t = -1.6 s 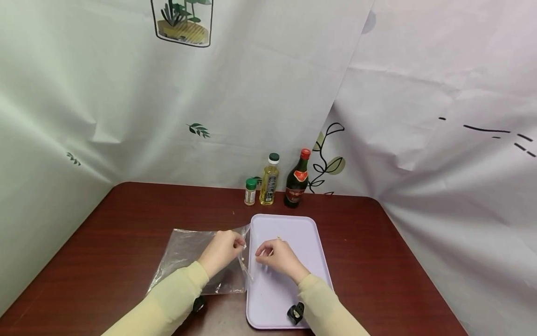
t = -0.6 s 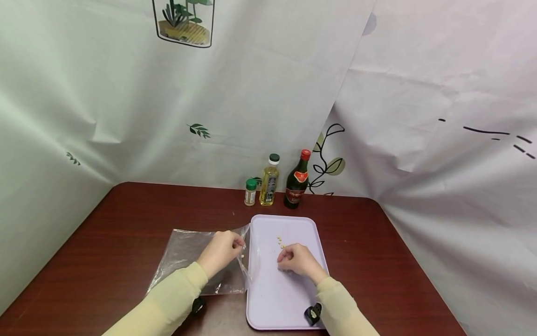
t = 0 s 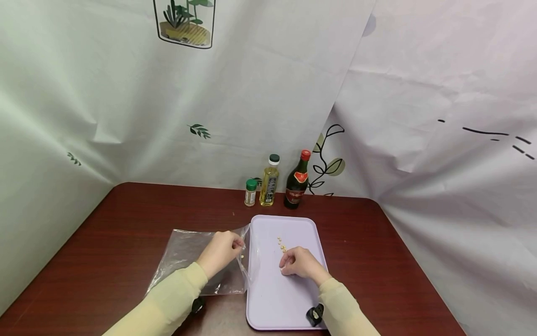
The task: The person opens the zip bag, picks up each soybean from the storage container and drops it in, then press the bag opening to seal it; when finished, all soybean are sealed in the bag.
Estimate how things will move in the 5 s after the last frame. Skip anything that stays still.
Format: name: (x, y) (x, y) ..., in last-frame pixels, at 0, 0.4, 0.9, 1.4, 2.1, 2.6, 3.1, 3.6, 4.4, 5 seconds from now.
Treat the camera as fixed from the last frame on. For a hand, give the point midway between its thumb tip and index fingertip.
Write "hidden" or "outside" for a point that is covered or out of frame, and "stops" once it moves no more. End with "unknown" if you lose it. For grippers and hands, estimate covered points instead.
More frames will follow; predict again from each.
small yellow soybean: hidden (281, 273) (277, 271) (271, 262) (260, 261) (257, 262) hidden hidden hidden hidden
right hand: (279, 274) (279, 275) (275, 270) (268, 263) (257, 264) (255, 264) (262, 262) (275, 263) (281, 269) (280, 268)

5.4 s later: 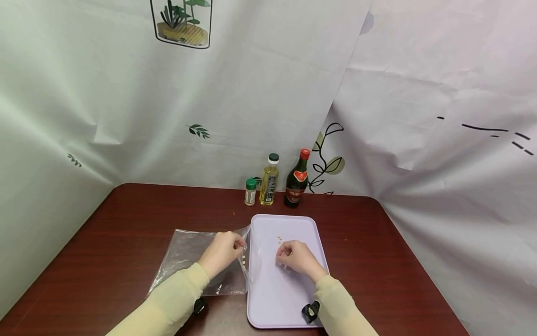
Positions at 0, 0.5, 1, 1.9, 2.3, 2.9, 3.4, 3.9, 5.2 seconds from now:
small yellow soybean: (276, 260) (266, 255) (258, 257) hidden hidden hidden hidden hidden hidden
right hand: (275, 263) (263, 259) (254, 259) (251, 262) (257, 259) (273, 256) (282, 254) (285, 259) (285, 258)

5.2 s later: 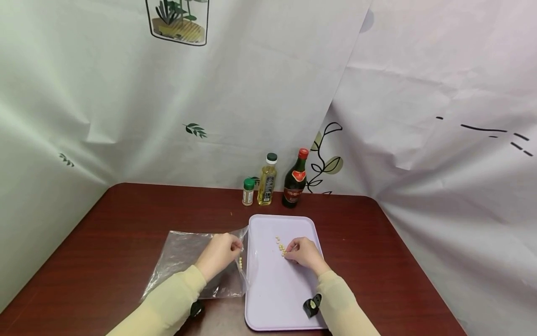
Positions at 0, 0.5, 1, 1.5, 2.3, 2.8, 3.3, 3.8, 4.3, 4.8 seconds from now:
small yellow soybean: (284, 256) (278, 256) (272, 256) (261, 257) hidden hidden hidden hidden hidden hidden
right hand: (284, 259) (278, 257) (271, 258) (259, 259) (254, 261) (265, 258) (277, 255) (281, 256) (280, 259) (279, 260)

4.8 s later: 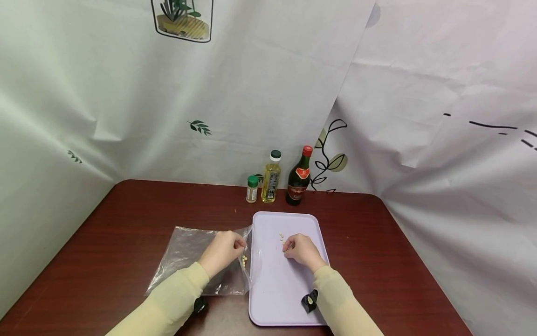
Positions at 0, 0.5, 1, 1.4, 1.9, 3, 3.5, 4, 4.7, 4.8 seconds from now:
small yellow soybean: (284, 254) (280, 252) (268, 253) (262, 256) (260, 256) hidden hidden hidden hidden hidden
right hand: (282, 257) (277, 254) (266, 256) (260, 259) (257, 259) (275, 253) (281, 252) (285, 252) stops

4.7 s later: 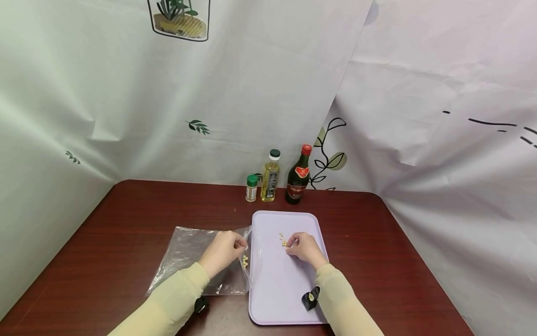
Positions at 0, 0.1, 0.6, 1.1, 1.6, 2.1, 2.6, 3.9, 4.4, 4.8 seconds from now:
small yellow soybean: (286, 249) (286, 249) (287, 250) (284, 249) (274, 253) (265, 254) (260, 255) hidden hidden hidden
right hand: (285, 254) (285, 254) (285, 254) (283, 253) (273, 256) (262, 257) (257, 260) (275, 253) (284, 252) (284, 252)

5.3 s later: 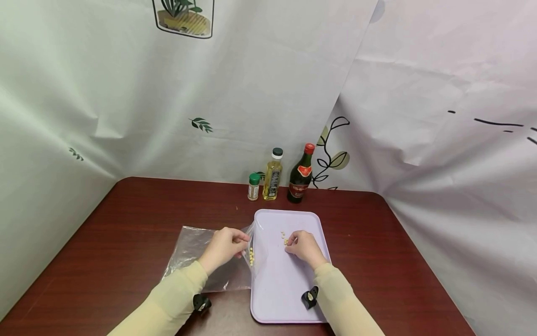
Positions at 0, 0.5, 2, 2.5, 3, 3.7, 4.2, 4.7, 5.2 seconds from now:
small yellow soybean: (285, 247) (286, 247) (269, 250) (265, 252) hidden hidden hidden hidden hidden
right hand: (285, 251) (285, 251) (267, 254) (262, 256) (263, 255) (278, 250) (285, 247) (290, 244) (289, 242)

